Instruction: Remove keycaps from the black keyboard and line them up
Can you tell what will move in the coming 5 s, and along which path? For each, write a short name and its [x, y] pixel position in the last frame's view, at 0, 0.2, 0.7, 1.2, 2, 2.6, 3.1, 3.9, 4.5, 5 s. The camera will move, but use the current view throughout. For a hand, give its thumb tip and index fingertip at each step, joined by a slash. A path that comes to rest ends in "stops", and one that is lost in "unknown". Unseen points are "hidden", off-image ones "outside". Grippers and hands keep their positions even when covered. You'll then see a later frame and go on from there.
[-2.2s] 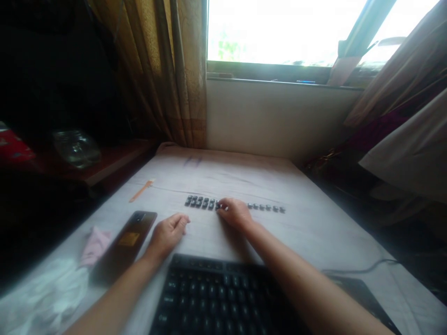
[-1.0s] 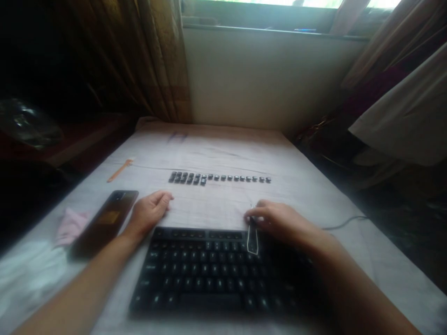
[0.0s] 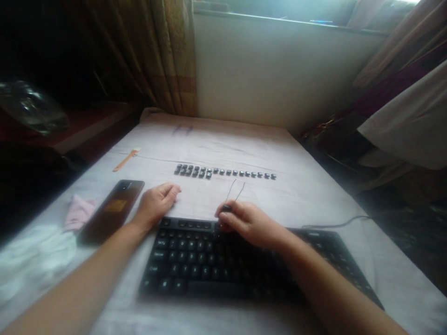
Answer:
wire keycap puller: [226, 208] [223, 212] [214, 223] [220, 222] [236, 202] [234, 207] [241, 208] [224, 223] hidden hidden
black keycap: hidden hidden hidden hidden [221, 225] [216, 218] [211, 213] [203, 203] [207, 209] [216, 207]
left hand: [179, 188]/[179, 194] [178, 188]/[179, 194] [178, 189]/[179, 195] [180, 191]/[180, 196] [189, 201]/[189, 203] [214, 226]/[219, 220] [211, 218]/[212, 216] [201, 206]/[202, 203] [204, 212]/[206, 208] [205, 209]/[208, 202]
right hand: [221, 216]/[220, 221] [218, 219]/[218, 226] [209, 229]/[210, 236] [214, 229]/[212, 231] [224, 207]/[225, 206] [224, 213]/[222, 213] [239, 207]/[232, 212] [213, 230]/[220, 226] [217, 227]/[216, 215] [223, 209]/[218, 207]

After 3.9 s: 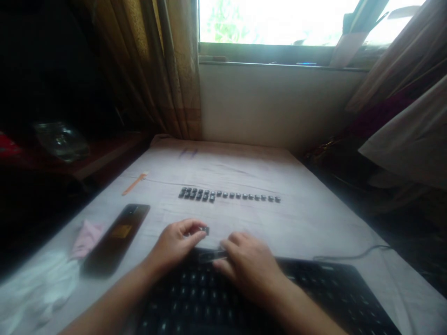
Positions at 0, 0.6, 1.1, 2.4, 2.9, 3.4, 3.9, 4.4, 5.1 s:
wire keycap puller: [228, 252] hidden hidden [233, 255] [233, 255] [233, 255] [243, 232] [245, 223] [243, 224]
black keycap: [206, 230] [210, 236] [219, 236] [218, 199] stops
left hand: [204, 233]/[206, 229] [207, 239]/[210, 235] [208, 237]/[211, 229] [183, 213]/[186, 219] [183, 214]/[186, 219] [184, 215]/[186, 220] [184, 215]/[186, 220] [184, 216]/[187, 221] [182, 199]/[186, 190]
right hand: [217, 261]/[224, 256] [220, 256]/[220, 242] [226, 238]/[221, 236] [221, 202]/[219, 197] [230, 207]/[226, 207] [247, 255]/[235, 245] [250, 241]/[248, 245] [236, 234]/[238, 234] [231, 233]/[236, 235]

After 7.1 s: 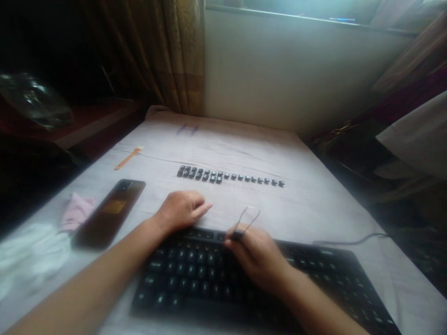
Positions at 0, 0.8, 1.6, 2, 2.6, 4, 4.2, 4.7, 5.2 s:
wire keycap puller: [237, 236] [260, 219] [226, 261] [223, 253] [220, 253] [220, 253] [220, 253] [220, 253] [224, 249]
black keycap: hidden [239, 229] [215, 205] [217, 205] [226, 209] [226, 180] stops
left hand: [211, 206]/[199, 214] [237, 238]/[238, 232] [217, 211]/[220, 205] [218, 212]/[221, 206] [227, 214]/[236, 207] [189, 179]/[190, 187] [189, 179]/[190, 187] [191, 181]/[191, 188] [192, 182]/[191, 188]
right hand: [230, 240]/[228, 247] [248, 220]/[243, 225] [226, 249]/[215, 252] [230, 253]/[227, 269] [231, 212]/[224, 204] [229, 183]/[227, 178] [229, 183]/[227, 177] [236, 191]/[229, 192] [228, 252]/[224, 256]

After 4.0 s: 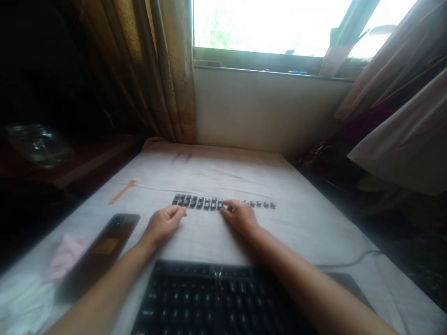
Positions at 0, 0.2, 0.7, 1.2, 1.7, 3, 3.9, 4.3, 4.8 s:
wire keycap puller: [218, 290] [218, 290] [218, 290] [222, 285] [255, 231] [259, 255] [244, 274] [249, 274] [257, 259]
left hand: [184, 209]/[185, 217] [184, 209]/[185, 217] [186, 211]/[186, 218] [187, 212]/[186, 218] [187, 213]/[186, 219] [188, 214]/[187, 220] [189, 215]/[187, 221] [197, 221]/[196, 223] [212, 239]/[210, 240]
right hand: [224, 209]/[221, 204] [224, 209]/[221, 203] [230, 218]/[223, 220] [225, 289]/[222, 294] [245, 260]/[247, 257] [251, 260]/[252, 258] [236, 280]/[233, 283] [240, 278]/[234, 280] [249, 262]/[243, 265]

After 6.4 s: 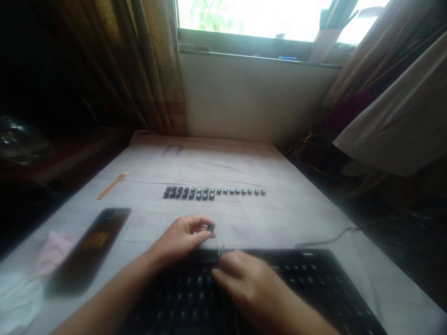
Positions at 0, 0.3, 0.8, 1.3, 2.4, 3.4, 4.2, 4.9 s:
black keycap: [210, 228] [212, 228] [217, 227] [212, 220] [219, 197] stops
left hand: [214, 236]/[214, 228] [212, 235]/[216, 230] [217, 232]/[224, 223] [211, 226]/[218, 212] [177, 204]/[179, 199] [177, 204]/[180, 200] stops
right hand: [219, 278]/[220, 287] [231, 259]/[219, 264] [222, 231]/[216, 225] [215, 225]/[213, 220] [221, 198]/[221, 196] [221, 198]/[222, 196] [227, 202]/[224, 201] [221, 269]/[212, 267]

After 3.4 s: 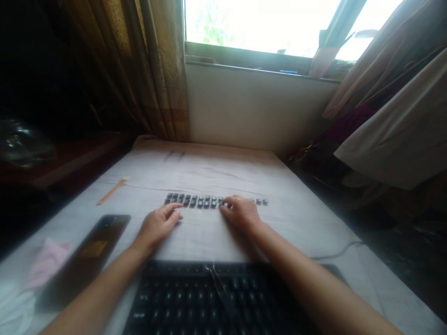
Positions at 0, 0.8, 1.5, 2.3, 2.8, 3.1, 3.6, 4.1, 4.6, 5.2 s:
wire keycap puller: [224, 298] [224, 298] [227, 295] [268, 241] [253, 259] [252, 268] [240, 264] [248, 267] [256, 252] [267, 252]
black keycap: hidden hidden hidden hidden hidden hidden hidden [238, 282] [243, 276] [244, 269]
left hand: [179, 212]/[182, 207] [179, 212]/[183, 207] [180, 214]/[184, 210] [180, 216]/[183, 211] [181, 215]/[183, 210] [182, 215]/[184, 210] [181, 216]/[184, 211] [181, 217]/[184, 211] [181, 217]/[185, 211] [239, 278]/[241, 258]
right hand: [224, 206]/[224, 205] [230, 211]/[227, 209] [225, 284]/[215, 281] [253, 260]/[248, 251] [245, 273]/[243, 277] [243, 280]/[239, 283] [237, 278]/[238, 286] [242, 274]/[239, 282] [245, 266]/[243, 274] [254, 259]/[249, 265]

